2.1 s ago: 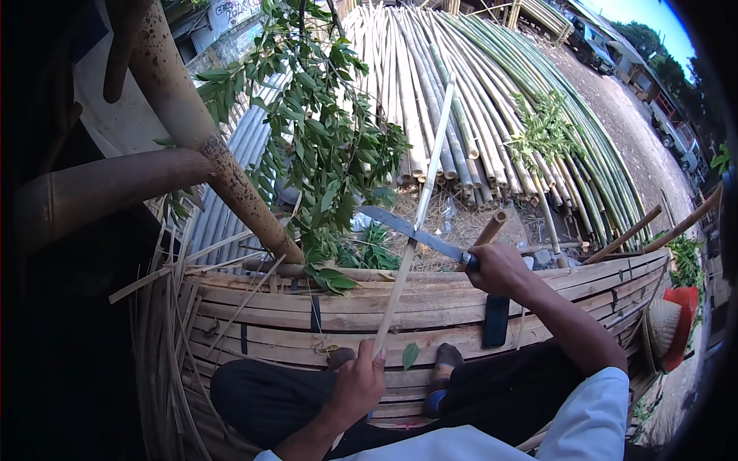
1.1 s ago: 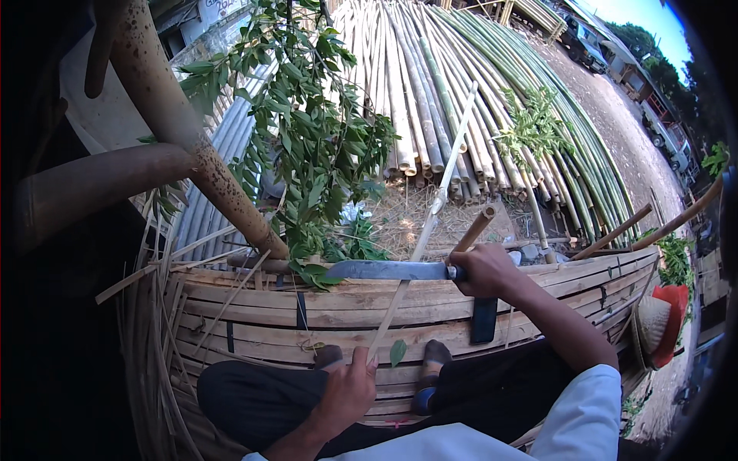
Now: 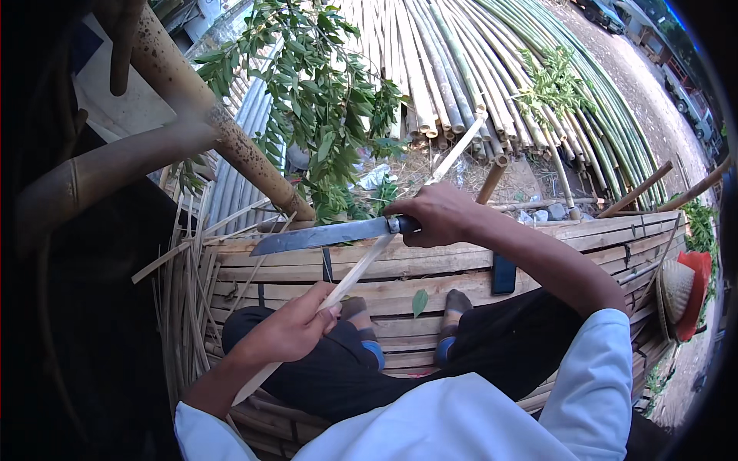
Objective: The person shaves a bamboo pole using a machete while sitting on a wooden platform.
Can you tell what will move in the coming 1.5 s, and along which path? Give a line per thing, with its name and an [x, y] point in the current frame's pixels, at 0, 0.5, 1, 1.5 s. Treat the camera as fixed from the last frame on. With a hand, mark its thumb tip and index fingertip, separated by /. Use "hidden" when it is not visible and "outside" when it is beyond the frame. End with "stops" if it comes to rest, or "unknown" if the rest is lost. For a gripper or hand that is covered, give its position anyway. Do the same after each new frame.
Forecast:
machete with black handle: [340, 233] [287, 168] [241, 197] [363, 265]
thin pale bamboo strip: [367, 259] [273, 213] [267, 241] [233, 259]
left hand: [334, 307]/[338, 304] [48, 254]/[103, 247] unknown
right hand: [409, 233]/[400, 213] [336, 213]/[331, 194] [291, 247]/[305, 237] [366, 297]/[375, 286]

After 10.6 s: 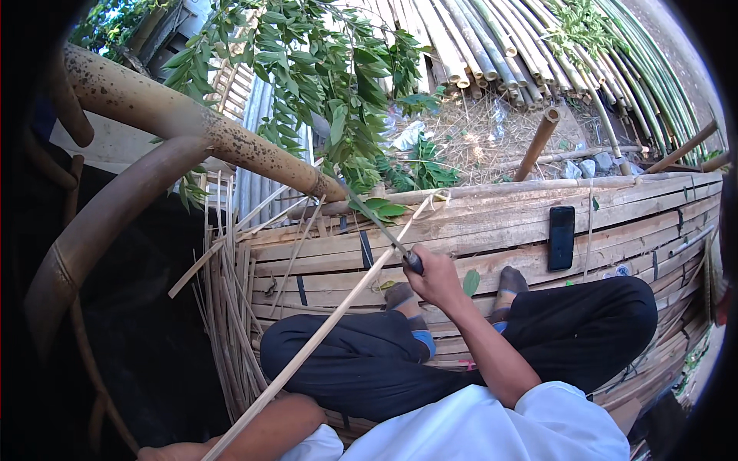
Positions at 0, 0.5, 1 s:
machete with black handle: [381, 226] [413, 224] [423, 213]
right hand: [416, 258]/[421, 253] [430, 255]/[434, 253] [434, 251]/[441, 247]

